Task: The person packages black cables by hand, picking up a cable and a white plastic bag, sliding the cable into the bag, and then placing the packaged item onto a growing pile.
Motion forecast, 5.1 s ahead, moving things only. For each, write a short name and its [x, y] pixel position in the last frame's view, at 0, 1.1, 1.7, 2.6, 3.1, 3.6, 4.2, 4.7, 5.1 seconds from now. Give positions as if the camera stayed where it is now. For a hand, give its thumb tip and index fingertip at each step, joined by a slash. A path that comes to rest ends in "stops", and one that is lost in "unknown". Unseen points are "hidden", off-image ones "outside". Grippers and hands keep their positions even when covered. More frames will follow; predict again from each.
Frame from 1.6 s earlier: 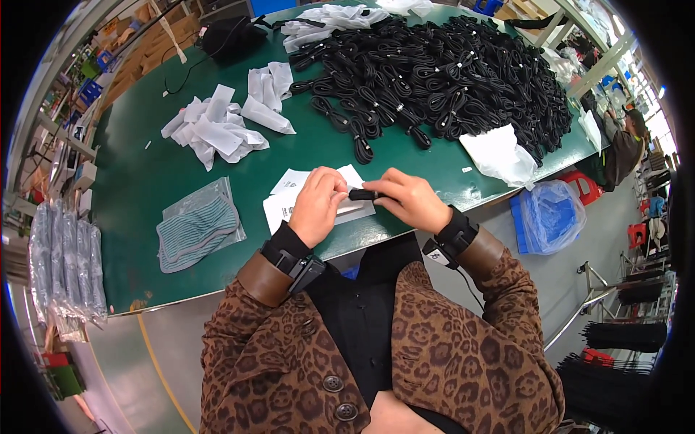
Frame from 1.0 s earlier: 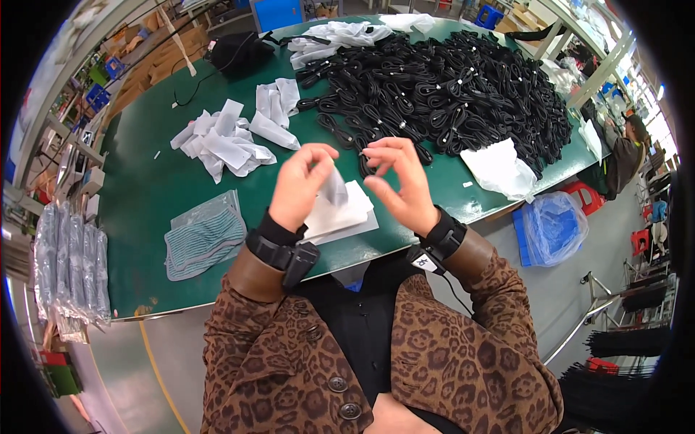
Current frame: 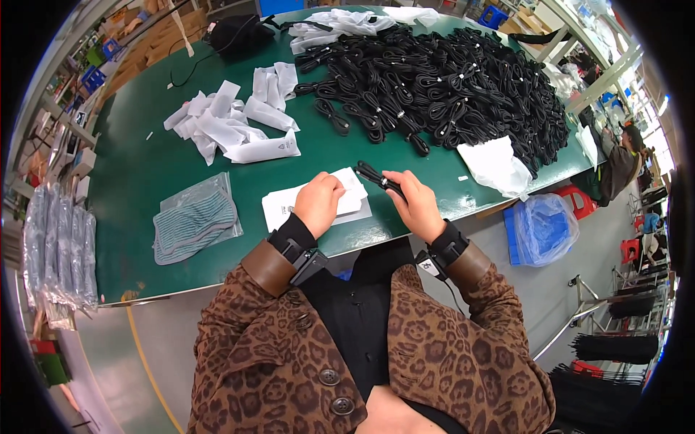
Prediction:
coiled black cable: [381, 181] [358, 198] hidden hidden hidden hidden hidden hidden hidden
white plastic bag: [315, 197] [326, 198] [328, 159] [244, 140] stops
coiled black cable: hidden hidden hidden [399, 169] [376, 189] [373, 202] [367, 195] [370, 189] [368, 209]
left hand: [340, 193]/[336, 190] [340, 187]/[338, 181] [316, 138]/[320, 139] [346, 194]/[339, 191] [341, 189]/[339, 186] [347, 191]/[345, 187] [335, 187]/[334, 183] [330, 181]/[327, 178] [334, 195]/[336, 191]
right hand: [388, 193]/[388, 174] [379, 191]/[377, 180] [369, 171]/[370, 155] [407, 177]/[411, 168] [393, 198]/[384, 183] [385, 197]/[371, 200] [373, 204]/[369, 186] [372, 194]/[368, 181] [371, 201]/[370, 218]

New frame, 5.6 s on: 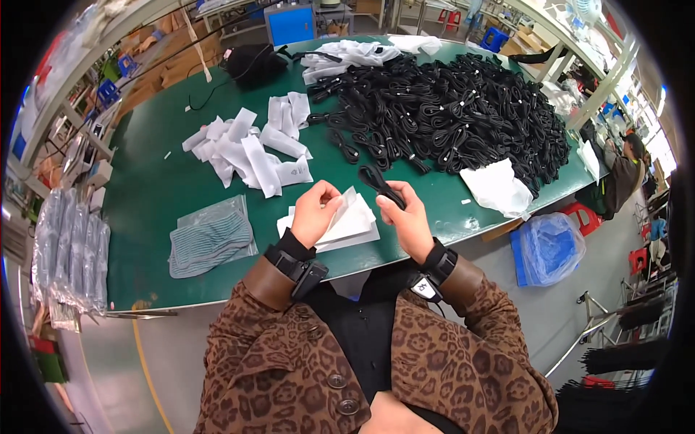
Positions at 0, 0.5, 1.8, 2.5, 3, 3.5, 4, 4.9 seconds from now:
white plastic bag: [335, 213] [343, 223] [348, 196] hidden hidden hidden hidden hidden
pile of white bagged cables: [232, 149] [232, 149] [232, 149] [234, 152] [215, 146] stops
coiled black cable: hidden hidden hidden hidden hidden hidden [387, 190] [381, 218]
left hand: [339, 200]/[336, 199] [347, 208]/[343, 206] [332, 167]/[336, 169] [298, 199]/[311, 168] [262, 176]/[269, 152] [232, 269]/[223, 257] [263, 241]/[261, 228] [349, 221]/[346, 220]
right hand: [380, 196]/[382, 193] [371, 204]/[378, 196] [375, 195]/[379, 179] [328, 148]/[326, 116] [351, 177]/[339, 150] [385, 188]/[386, 176] [387, 199]/[387, 180] [388, 228]/[380, 207]

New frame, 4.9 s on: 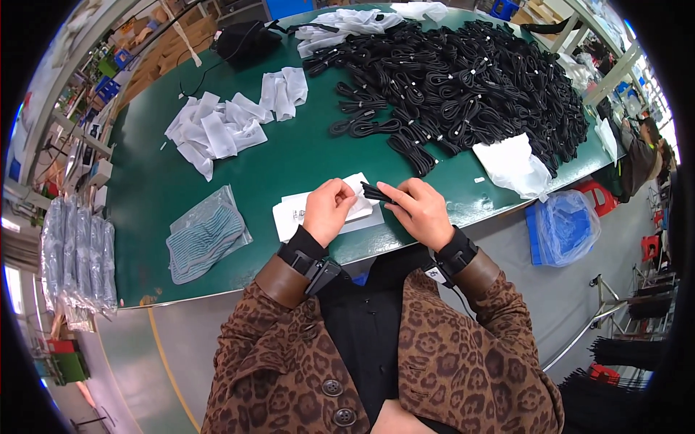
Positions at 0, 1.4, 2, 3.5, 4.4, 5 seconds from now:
coiled black cable: [384, 195] [363, 178] hidden hidden hidden hidden
white plastic bag: [324, 204] [330, 190] [322, 171] [249, 160] stops
coiled black cable: hidden hidden hidden [392, 187] [378, 195] hidden
white plastic bag: hidden hidden hidden [324, 206] [334, 204] [255, 147]
left hand: [351, 198]/[347, 197] [336, 173]/[332, 171] [305, 145]/[308, 144] [349, 199]/[345, 197] [352, 193]/[350, 188] [231, 123]/[239, 123]
right hand: [392, 205]/[382, 183] [369, 184]/[376, 159] [372, 173]/[375, 159] [395, 192]/[397, 180] [375, 201]/[375, 185] [420, 175]/[419, 156]

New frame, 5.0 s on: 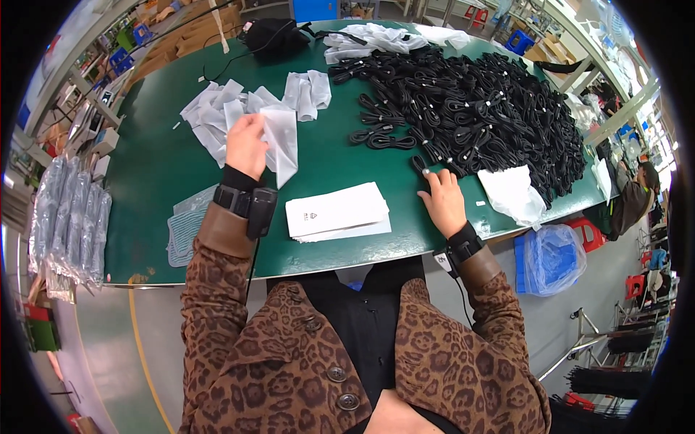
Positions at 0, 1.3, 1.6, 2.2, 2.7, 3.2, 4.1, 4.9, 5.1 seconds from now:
white plastic bag: [279, 141] [255, 124] stops
coiled black cable: [426, 175] [399, 201] [397, 202] [385, 195] [359, 167] [354, 169] [352, 183] [369, 184] hidden
white plastic bag: [337, 208] [332, 207] [334, 206] [354, 203] [341, 189] [342, 195] [354, 214] [365, 191] [360, 177]
left hand: [257, 114]/[264, 115] [359, 198]/[355, 198] [360, 197]/[357, 197] [365, 189]/[360, 185] [351, 145]/[359, 145] [342, 149]/[355, 149] [341, 162]/[356, 165] [378, 215]/[363, 160] [374, 208]/[347, 143]
right hand: [427, 191]/[429, 173] [403, 213]/[400, 192] [404, 212]/[398, 193] [394, 201]/[386, 184] [374, 188]/[365, 170] [360, 186]/[359, 177] [361, 186]/[360, 181] [411, 150]/[412, 139] [384, 166]/[383, 160]

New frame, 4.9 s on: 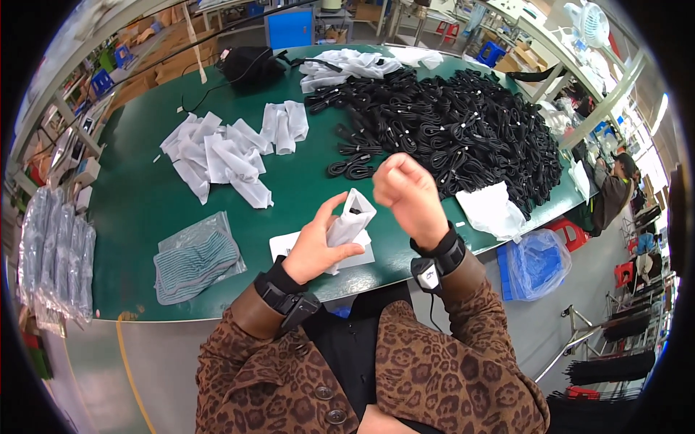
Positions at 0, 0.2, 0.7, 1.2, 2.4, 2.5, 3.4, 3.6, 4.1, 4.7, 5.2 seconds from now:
white plastic bag: [347, 224] [341, 210] [346, 218] [277, 160] [228, 177] stops
coiled black cable: hidden hidden hidden hidden [381, 226] [377, 226] [381, 225] [382, 225] [375, 233] [368, 240] [359, 232]
white plastic bag: hidden hidden hidden [321, 242] [318, 239] [315, 240] [319, 241] [319, 241] [322, 239] [317, 237] [337, 235]
left hand: [361, 247]/[343, 193] [357, 240]/[328, 178] [356, 242]/[329, 174] [294, 176]/[254, 142] [348, 234]/[345, 233] [345, 236]/[341, 232] [295, 240]/[294, 232] [349, 241]/[349, 233] [343, 237]/[339, 235] [339, 238]/[336, 234] [344, 224]/[342, 221]
right hand: [391, 184]/[391, 173] [365, 199]/[363, 193] [357, 206]/[355, 206] [371, 162]/[370, 156] [386, 233]/[385, 218] [383, 234]/[381, 219] [386, 231]/[384, 215] [387, 231]/[385, 215] [384, 242]/[382, 224] [383, 247]/[372, 233] [370, 231]/[367, 221]

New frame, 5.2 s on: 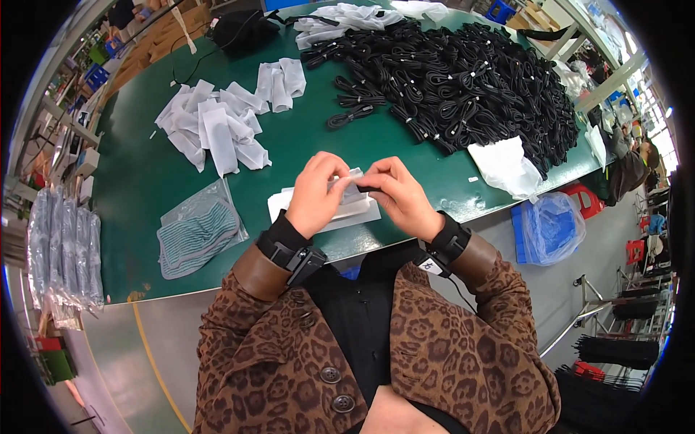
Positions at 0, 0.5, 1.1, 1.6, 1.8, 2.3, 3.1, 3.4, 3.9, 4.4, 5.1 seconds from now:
white plastic bag: [335, 193] [311, 161] [271, 134] [271, 134] [271, 134] [271, 134] [271, 134] hidden hidden hidden hidden
coiled black cable: hidden hidden [411, 134] [391, 168] [386, 181] [383, 195] hidden hidden hidden hidden hidden
white plastic bag: hidden [324, 201] [324, 201] [319, 199] [318, 199] [327, 190] [330, 166] [261, 138] stops
coiled black cable: hidden hidden hidden [435, 142] [435, 142] [435, 142] [435, 142] [431, 144] [408, 164] [396, 167] [394, 170]
left hand: [345, 181]/[343, 178] [292, 132]/[302, 128] [352, 199]/[347, 193] [345, 192]/[342, 191] [343, 189]/[340, 186] [353, 194]/[352, 190] [313, 136]/[317, 135] [303, 160]/[300, 150] [350, 200]/[344, 196] [341, 192]/[337, 191] [337, 192]/[332, 192]
right hand: [374, 187]/[369, 176] [357, 176]/[353, 155] [408, 144]/[414, 132] [391, 182]/[385, 167] [392, 190]/[385, 167] [383, 202]/[376, 185] [366, 172]/[369, 153] [430, 155]/[436, 140] [414, 172]/[416, 159] [398, 178]/[398, 156] [396, 181]/[395, 159]

